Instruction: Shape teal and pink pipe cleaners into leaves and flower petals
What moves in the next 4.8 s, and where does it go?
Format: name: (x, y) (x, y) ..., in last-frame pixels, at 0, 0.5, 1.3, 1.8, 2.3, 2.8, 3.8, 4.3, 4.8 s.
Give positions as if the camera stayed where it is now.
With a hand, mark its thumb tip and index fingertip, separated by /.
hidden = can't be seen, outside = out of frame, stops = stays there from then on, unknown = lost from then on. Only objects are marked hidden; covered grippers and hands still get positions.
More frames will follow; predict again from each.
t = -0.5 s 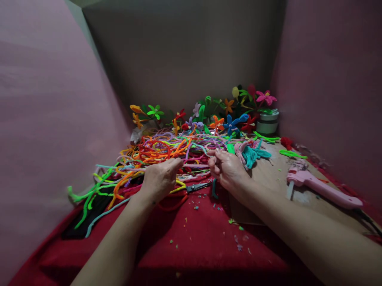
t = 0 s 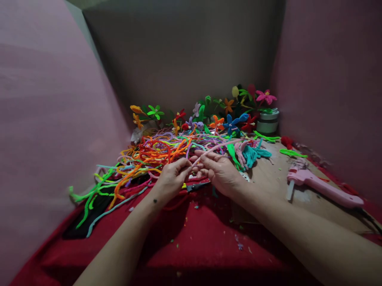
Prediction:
light pink pipe cleaner: (215, 148) (218, 152) (217, 153) (216, 153) (190, 157) (190, 160) (198, 158) (184, 159) (190, 164)
left hand: (194, 168)/(192, 174) (198, 167)/(195, 174) (198, 172)/(193, 180) (191, 172)/(189, 179) (150, 148)/(149, 154) (185, 162)/(186, 158) (197, 159)/(199, 165) (182, 160)/(183, 164) (190, 164)/(192, 169)
right hand: (202, 155)/(198, 155) (203, 157)/(201, 161) (202, 158)/(202, 163) (206, 155)/(206, 161) (213, 151)/(213, 152) (211, 150)/(211, 153) (201, 157)/(198, 158) (214, 145)/(210, 149) (210, 148)/(209, 144)

